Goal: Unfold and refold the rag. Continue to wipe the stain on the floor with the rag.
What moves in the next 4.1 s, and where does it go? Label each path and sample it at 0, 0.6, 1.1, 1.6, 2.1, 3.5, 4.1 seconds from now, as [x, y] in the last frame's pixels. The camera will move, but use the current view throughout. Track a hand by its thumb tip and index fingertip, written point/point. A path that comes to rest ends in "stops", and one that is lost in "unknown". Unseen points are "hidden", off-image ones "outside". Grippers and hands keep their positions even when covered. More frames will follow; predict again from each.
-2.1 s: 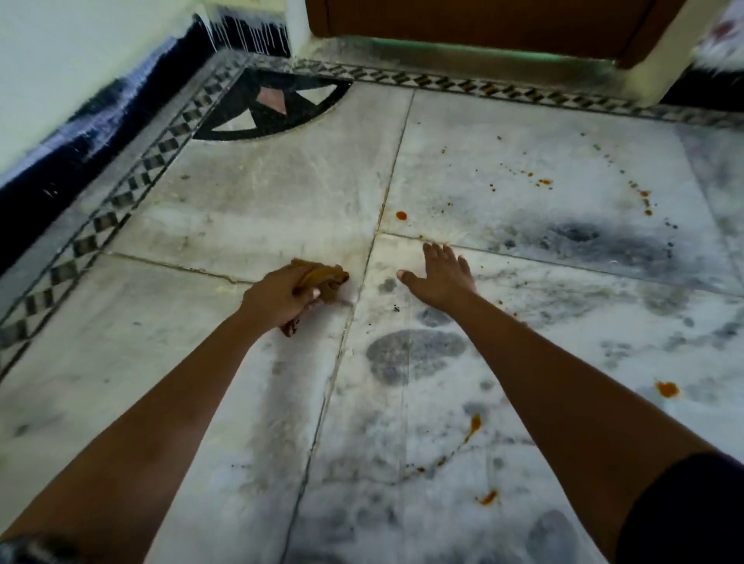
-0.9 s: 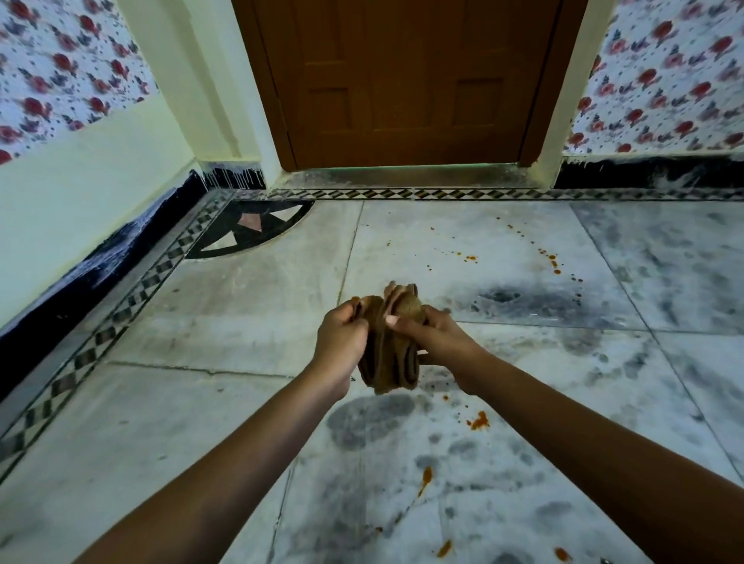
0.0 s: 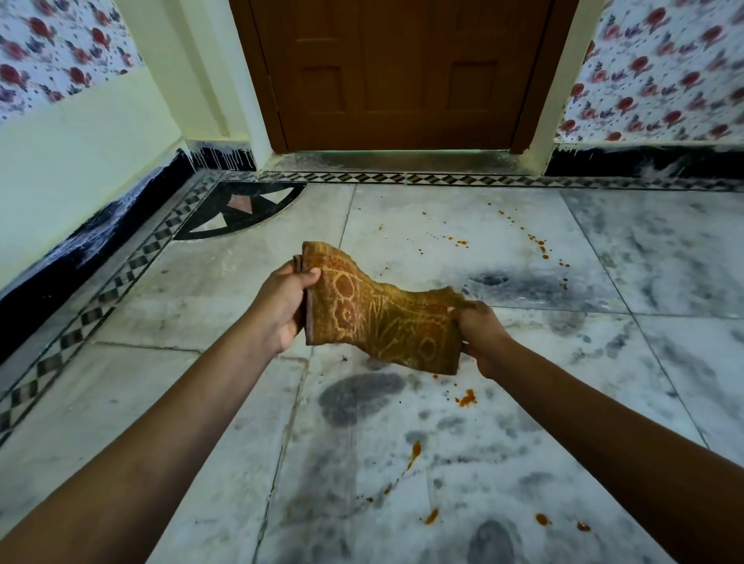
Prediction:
brown patterned rag: [381, 319] [383, 285] [375, 310] [393, 335] [409, 311] [369, 202] [372, 199]
left hand: [321, 273]/[323, 263] [372, 264]/[386, 259] [357, 268]/[357, 257] [357, 287]/[341, 262] [407, 347]/[413, 294] [363, 187]/[365, 190] [394, 201]/[384, 189]
right hand: [448, 307]/[448, 305] [425, 290]/[376, 312] [429, 279]/[374, 292] [415, 307]/[390, 312] [432, 281]/[400, 299] [469, 243]/[489, 234] [463, 254]/[486, 247]

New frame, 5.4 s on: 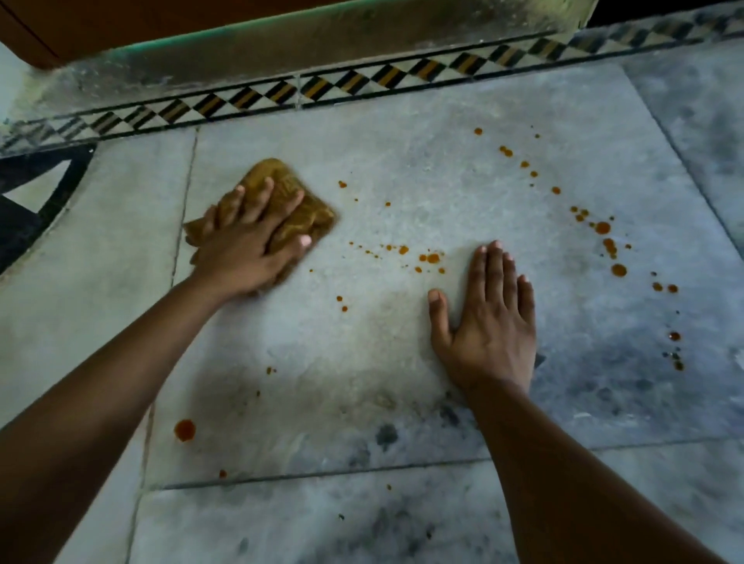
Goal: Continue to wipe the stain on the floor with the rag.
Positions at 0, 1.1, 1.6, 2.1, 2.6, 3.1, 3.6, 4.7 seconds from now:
brown patterned rag: [263, 223] [287, 188] [315, 208] [381, 253] [420, 208] [425, 122] [468, 123] [465, 140]
left hand: [308, 238]/[299, 190] [337, 185]/[321, 144] [365, 198]/[349, 160] [447, 246]/[423, 201] [484, 199]/[459, 161] [466, 97]/[432, 90] [519, 106]/[494, 85] [525, 126]/[496, 97]
right hand: [437, 292]/[487, 246] [434, 291]/[488, 243] [439, 288]/[489, 242] [611, 324]/[653, 267] [643, 301]/[698, 259] [649, 299]/[696, 257] [643, 299]/[687, 266] [649, 300]/[693, 264]

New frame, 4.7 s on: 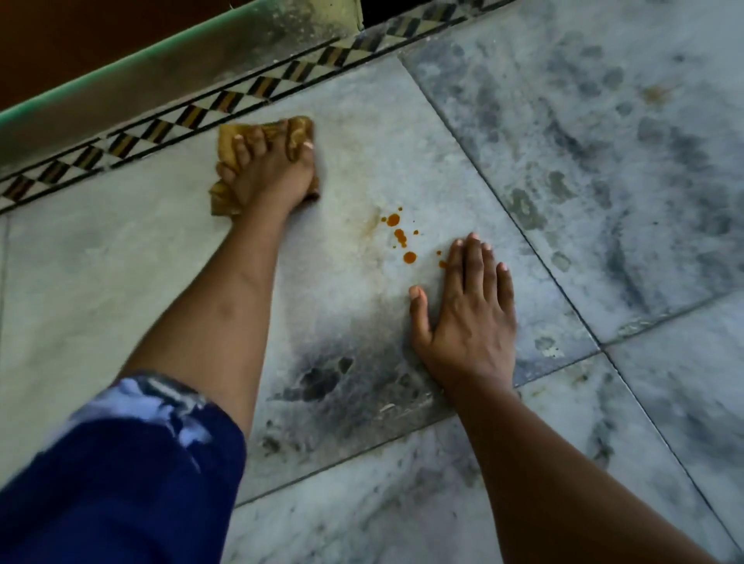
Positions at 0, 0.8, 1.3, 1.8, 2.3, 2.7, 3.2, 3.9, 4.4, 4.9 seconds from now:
brown patterned rag: [266, 166] [338, 228] [323, 241] [311, 283] [319, 317] [424, 279] [440, 300] [381, 388] [300, 414] [287, 450]
left hand: [311, 141]/[286, 118] [373, 229]/[354, 181] [358, 241]/[342, 191] [341, 298]/[338, 237] [356, 337]/[353, 270] [484, 292]/[476, 232] [507, 310]/[487, 249] [430, 402]/[418, 330] [353, 411]/[337, 350] [348, 444]/[322, 378]
right hand: [419, 285]/[464, 237] [421, 284]/[465, 235] [420, 284]/[464, 237] [426, 284]/[468, 238] [530, 317]/[555, 258] [528, 317]/[553, 255] [526, 314]/[554, 255] [528, 310]/[554, 254] [430, 369]/[449, 313] [421, 385]/[445, 318]

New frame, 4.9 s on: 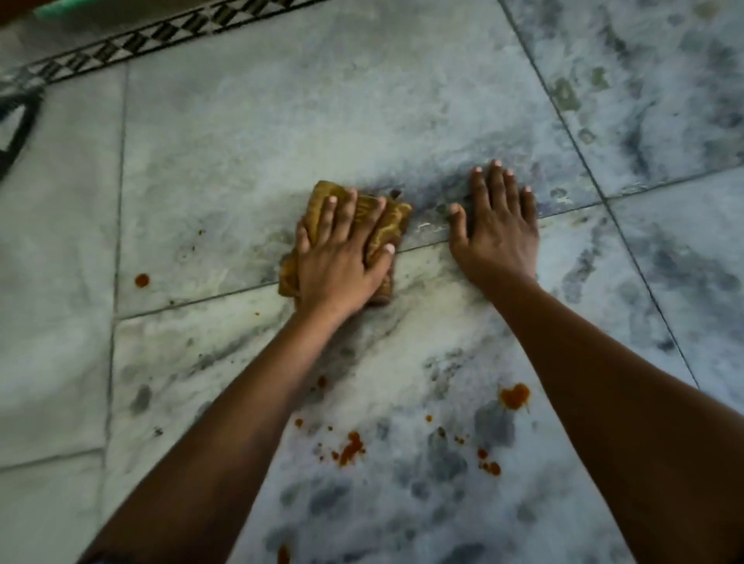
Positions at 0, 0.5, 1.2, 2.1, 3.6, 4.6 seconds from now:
brown patterned rag: [345, 242] [285, 224] [167, 224] [193, 307] [130, 252] [97, 438]
left hand: [392, 243]/[380, 195] [326, 215]/[311, 174] [178, 190]/[177, 185] [239, 291]/[220, 251] [161, 232]/[135, 212] [78, 423]/[76, 387]
right hand: [456, 205]/[483, 166] [346, 225]/[369, 182] [334, 239]/[355, 198] [336, 240]/[356, 199] [335, 244]/[356, 200] [335, 419]/[354, 329]

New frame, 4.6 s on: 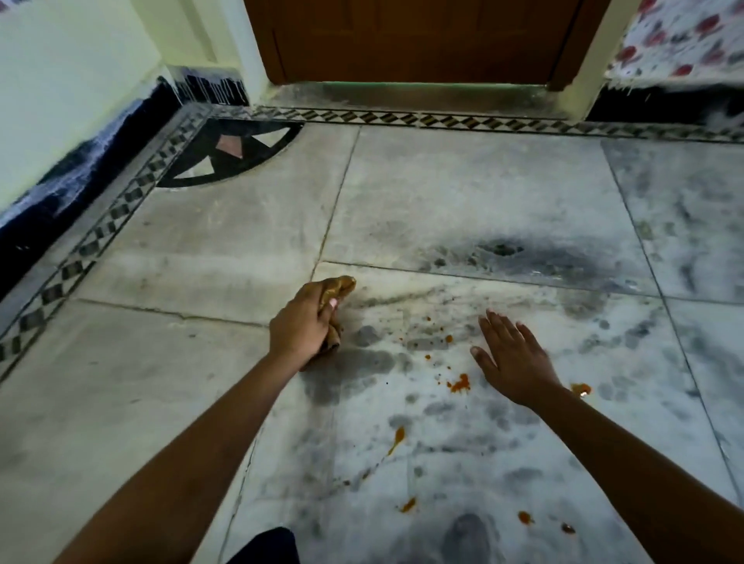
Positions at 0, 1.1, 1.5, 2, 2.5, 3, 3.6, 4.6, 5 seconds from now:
brown patterned rag: [328, 309] [416, 314] [362, 306] [362, 322] [411, 351] [416, 359] [464, 347] [531, 403] [514, 334]
left hand: [332, 293]/[325, 278] [453, 327]/[450, 294] [400, 304]/[392, 277] [398, 325]/[393, 298] [445, 368]/[443, 331] [448, 380]/[433, 334] [495, 373]/[492, 333] [578, 443]/[574, 397] [554, 349]/[553, 319]
right hand: [476, 345]/[484, 311] [494, 364]/[499, 329] [490, 366]/[499, 331] [497, 368]/[503, 334] [570, 417]/[605, 386] [592, 422]/[631, 392] [596, 420]/[633, 390] [624, 460]/[651, 420] [624, 462]/[652, 423]

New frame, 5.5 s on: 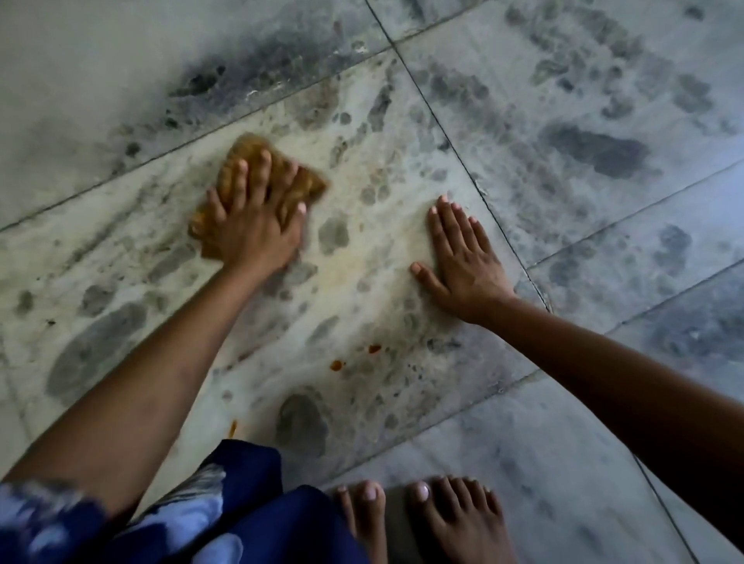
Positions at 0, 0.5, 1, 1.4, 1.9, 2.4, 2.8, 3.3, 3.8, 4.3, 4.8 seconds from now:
brown patterned rag: [256, 197] [295, 240] [345, 192] [314, 149] [273, 248] [292, 363] [358, 345] [332, 252] [256, 321] [214, 374] [139, 416]
left hand: [301, 204]/[288, 163] [340, 268]/[338, 220] [388, 223]/[394, 180] [361, 158]/[353, 119] [308, 245]/[302, 212] [343, 385]/[326, 331] [416, 373]/[393, 316] [378, 258]/[370, 216] [314, 317]/[281, 275] [262, 370]/[238, 327] [193, 391]/[148, 362]
right hand: [416, 261]/[435, 205] [416, 260]/[434, 203] [417, 262]/[435, 200] [439, 275]/[449, 214] [448, 310]/[451, 244] [428, 283]/[429, 227] [426, 284]/[430, 229] [428, 284]/[429, 228] [405, 291]/[404, 236] [335, 326]/[327, 271] [333, 327]/[325, 272]

